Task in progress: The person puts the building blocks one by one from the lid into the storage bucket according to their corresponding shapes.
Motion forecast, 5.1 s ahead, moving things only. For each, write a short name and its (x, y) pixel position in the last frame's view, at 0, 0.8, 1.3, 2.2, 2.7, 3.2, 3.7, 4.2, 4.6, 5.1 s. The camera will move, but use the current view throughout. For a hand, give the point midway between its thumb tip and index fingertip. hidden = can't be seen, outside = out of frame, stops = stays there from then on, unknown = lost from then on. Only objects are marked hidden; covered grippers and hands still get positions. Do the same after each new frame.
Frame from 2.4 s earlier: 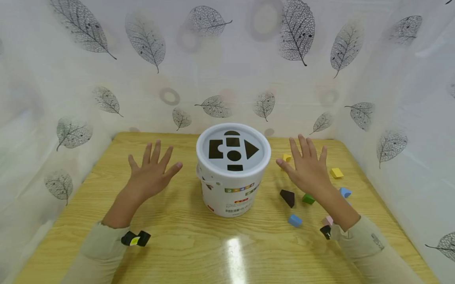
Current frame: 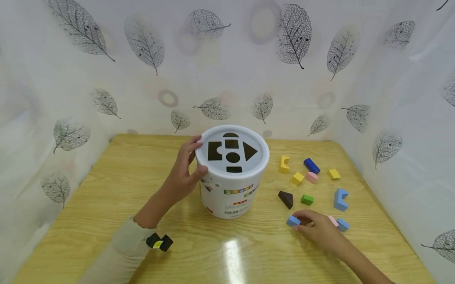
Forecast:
light blue rectangular block: (293, 222) (293, 222) (292, 222) (290, 221) (293, 191) (285, 157) (263, 153) (244, 156) (235, 163) (234, 166)
right hand: (293, 223) (293, 223) (291, 223) (291, 221) (295, 189) (287, 157) (264, 151) (246, 155) (236, 162) (235, 166)

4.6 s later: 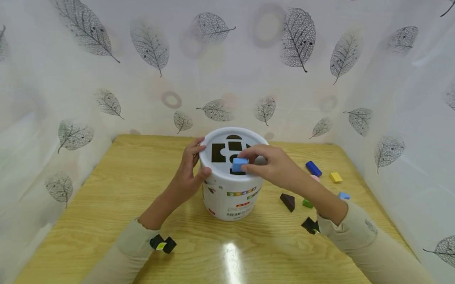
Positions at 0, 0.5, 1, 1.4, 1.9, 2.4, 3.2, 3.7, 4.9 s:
right hand: (240, 164) (239, 168) (245, 166) (265, 162) (284, 172) (294, 188) (293, 196) (291, 201) (286, 201)

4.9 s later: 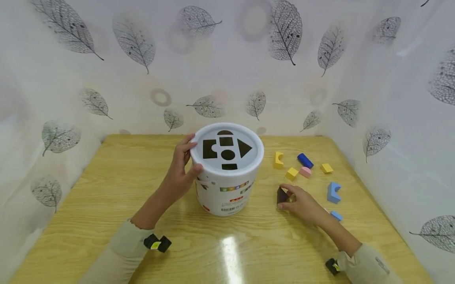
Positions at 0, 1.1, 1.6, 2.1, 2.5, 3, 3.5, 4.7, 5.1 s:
dark brown triangular block: (282, 196) (280, 192) (282, 188) (286, 169) (280, 146) (260, 137) (247, 140) (243, 144) hidden
right hand: (279, 195) (278, 191) (277, 188) (281, 169) (277, 147) (257, 137) (243, 141) (239, 145) (239, 145)

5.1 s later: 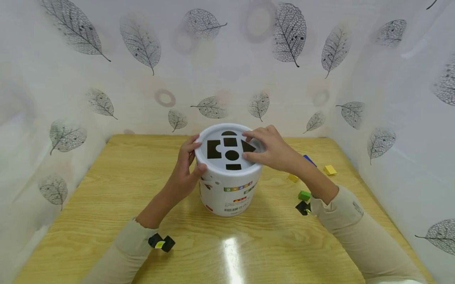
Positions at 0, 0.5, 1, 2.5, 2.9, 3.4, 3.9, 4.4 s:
yellow cube block: (293, 178) (293, 178) (293, 178) (295, 175) (295, 173) (296, 170) (294, 159) (284, 146)
right hand: (243, 145) (255, 140) (278, 144) (296, 172) (295, 173) (296, 168) (293, 158) (282, 145)

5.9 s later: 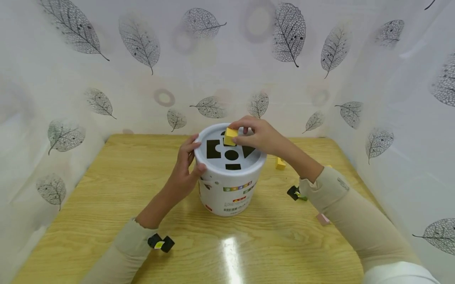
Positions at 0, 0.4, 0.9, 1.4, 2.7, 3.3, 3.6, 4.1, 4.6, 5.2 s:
yellow arch block: (280, 163) (280, 163) (280, 163) (280, 163) (280, 160) (280, 161) (281, 161) (281, 160) (282, 156) (279, 146)
right hand: (230, 134) (231, 138) (238, 133) (267, 135) (280, 156) (280, 157) (279, 158) (278, 159) (279, 155) (278, 146)

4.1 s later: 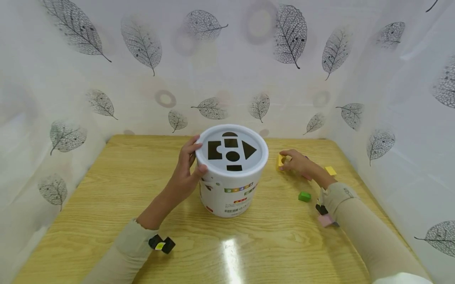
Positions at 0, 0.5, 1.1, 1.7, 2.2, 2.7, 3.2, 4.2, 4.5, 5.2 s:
yellow arch block: (282, 162) (283, 158) (280, 148) (273, 131) (242, 135) (218, 141) (214, 145) hidden hidden hidden
right hand: (279, 160) (280, 157) (279, 147) (274, 129) (243, 132) (217, 139) (211, 144) (240, 136) (262, 142) (290, 167)

